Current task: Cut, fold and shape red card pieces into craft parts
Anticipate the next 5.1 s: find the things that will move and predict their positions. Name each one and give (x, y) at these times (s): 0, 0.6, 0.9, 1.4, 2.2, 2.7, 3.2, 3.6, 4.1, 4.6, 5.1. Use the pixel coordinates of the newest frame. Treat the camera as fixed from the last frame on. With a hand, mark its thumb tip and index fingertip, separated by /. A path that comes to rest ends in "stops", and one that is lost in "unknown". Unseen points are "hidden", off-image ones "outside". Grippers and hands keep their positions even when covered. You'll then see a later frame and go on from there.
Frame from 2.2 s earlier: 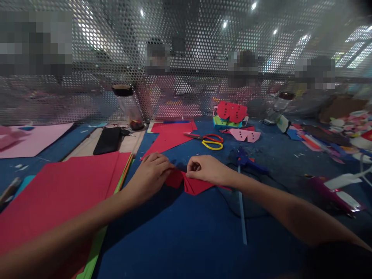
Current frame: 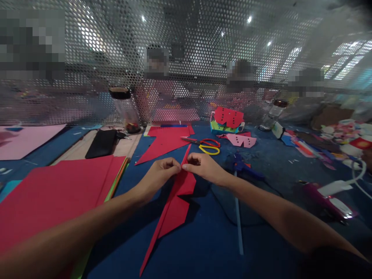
folded red card glasses: (177, 196) (179, 197) (180, 196) (188, 195) (188, 195) (187, 195) (188, 197) (187, 196) (186, 191) (186, 192) (187, 189)
left hand: (182, 168)/(180, 172) (184, 169)/(180, 173) (183, 169)/(181, 174) (180, 165)/(179, 171) (187, 172)/(184, 175) (189, 175)/(184, 179) (189, 176)/(184, 181) (189, 177)/(182, 183) stops
right hand: (181, 167)/(187, 168) (183, 167)/(184, 166) (184, 167)/(183, 166) (186, 168)/(180, 166) (185, 163)/(185, 165) (183, 165)/(184, 169) (183, 165)/(186, 169) (180, 168)/(185, 171) (181, 166)/(185, 169) (183, 162)/(191, 172) (186, 157)/(195, 169)

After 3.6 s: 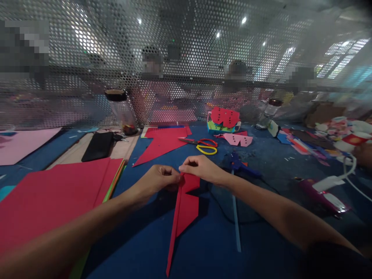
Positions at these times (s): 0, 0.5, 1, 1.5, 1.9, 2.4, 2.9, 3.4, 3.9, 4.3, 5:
folded red card glasses: (185, 196) (184, 192) (184, 192) (185, 189) (186, 188) (187, 188) (179, 170) stops
left hand: (186, 177)/(179, 183) (186, 179)/(180, 183) (186, 179)/(179, 183) (185, 179)/(181, 181) (185, 178)/(181, 180) (187, 181)/(180, 182) (175, 162)/(170, 167) (176, 164)/(172, 167) stops
right hand: (177, 169)/(182, 171) (178, 166)/(183, 169) (180, 162)/(188, 172) (183, 157)/(192, 169) (183, 157)/(195, 168) (184, 155)/(196, 166) (193, 164)/(183, 164) (187, 194)/(182, 189) (187, 192)/(183, 191) (186, 193)/(182, 188) (187, 190)/(182, 188)

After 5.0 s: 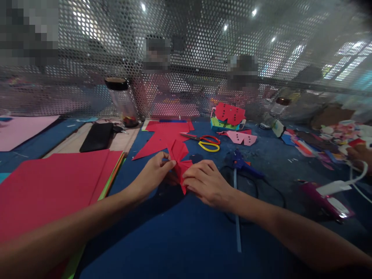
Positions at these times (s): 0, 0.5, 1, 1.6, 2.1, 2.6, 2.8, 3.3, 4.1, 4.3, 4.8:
folded red card glasses: (180, 164) (181, 163) (181, 162) (180, 161) (182, 160) (184, 160) (185, 161) stops
left hand: (180, 162)/(174, 162) (180, 162)/(175, 162) (179, 160)/(174, 161) (182, 162)/(175, 162) (182, 163)/(176, 163) (184, 164)/(177, 167) (185, 166)/(177, 167) (186, 168)/(180, 169) (184, 171)/(184, 171) (182, 172)/(185, 171) (185, 168)/(182, 172)
right hand: (188, 187)/(184, 184) (187, 184)/(187, 181) (189, 186)/(187, 183) (187, 187)/(185, 183) (186, 189)/(184, 185) (186, 186)/(186, 182) (184, 187)/(187, 184) (185, 184)/(189, 182) stops

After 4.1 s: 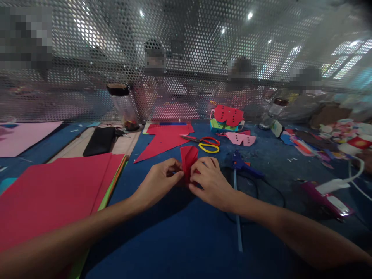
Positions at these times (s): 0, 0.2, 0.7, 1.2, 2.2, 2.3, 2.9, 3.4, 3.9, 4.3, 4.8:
folded red card glasses: (188, 164) (188, 163) (187, 162) (178, 154) (183, 157) stops
left hand: (184, 172)/(184, 172) (183, 174)/(185, 172) (186, 170)/(182, 173) (179, 156)/(174, 159) (182, 158)/(176, 163) (182, 158)/(177, 164) (182, 158)/(174, 163) (182, 159)/(175, 164) (183, 161)/(176, 164) (184, 162)/(176, 165) (184, 163)/(179, 163)
right hand: (188, 184)/(192, 184) (189, 184)/(192, 184) (187, 184)/(191, 184) (191, 169)/(197, 168) (187, 175)/(187, 179) (187, 175)/(187, 179) (186, 178)/(187, 178) stops

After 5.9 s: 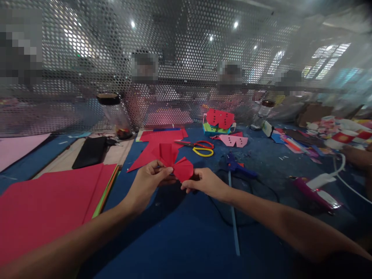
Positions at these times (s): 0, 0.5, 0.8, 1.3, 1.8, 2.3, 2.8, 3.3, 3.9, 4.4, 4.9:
folded red card glasses: (176, 164) (175, 163) (176, 164) (174, 164) (175, 164) (176, 165) (175, 165) (185, 185) (184, 188) (183, 173) (182, 174)
left hand: (176, 168)/(169, 171) (175, 168)/(169, 170) (175, 168)/(169, 170) (175, 167)/(168, 170) (177, 168)/(169, 171) (177, 168)/(168, 172) (176, 169)/(168, 172) (183, 187)/(177, 186) (182, 187)/(184, 185) (172, 171)/(171, 170) (170, 170)/(170, 168)
right hand: (180, 184)/(182, 185) (183, 178)/(182, 183) (184, 175)/(186, 183) (185, 172)/(184, 182) (182, 181)/(182, 183) (181, 182)/(182, 185) (184, 178)/(183, 188) (191, 165)/(188, 163) (193, 165)/(195, 169) (200, 160)/(196, 157) (203, 167)/(199, 165)

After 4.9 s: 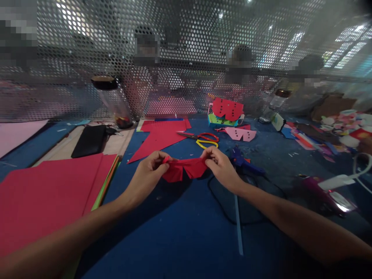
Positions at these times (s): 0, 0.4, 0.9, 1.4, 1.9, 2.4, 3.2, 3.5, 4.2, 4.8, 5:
folded red card glasses: (184, 168) (186, 177) (184, 192) (188, 187) (185, 188) (184, 188) (184, 189) (184, 190) (178, 201) (175, 210) (172, 212)
left hand: (171, 163)/(171, 161) (173, 165)/(173, 161) (177, 167)/(178, 163) (178, 167)/(177, 165) (178, 168)/(176, 166) (178, 167)/(177, 167) (180, 166)/(179, 167) (179, 167)/(179, 168) (184, 175)/(181, 177) (188, 182)/(184, 183) (188, 182)/(183, 183)
right hand: (207, 161)/(203, 159) (196, 160)/(197, 164) (185, 181)/(187, 182) (188, 179)/(190, 181) (188, 181)/(189, 182) (187, 182)/(189, 183) (187, 184)/(189, 184) (186, 185)/(188, 186) (187, 176)/(186, 172) (187, 179)/(185, 178) (187, 181)/(185, 179)

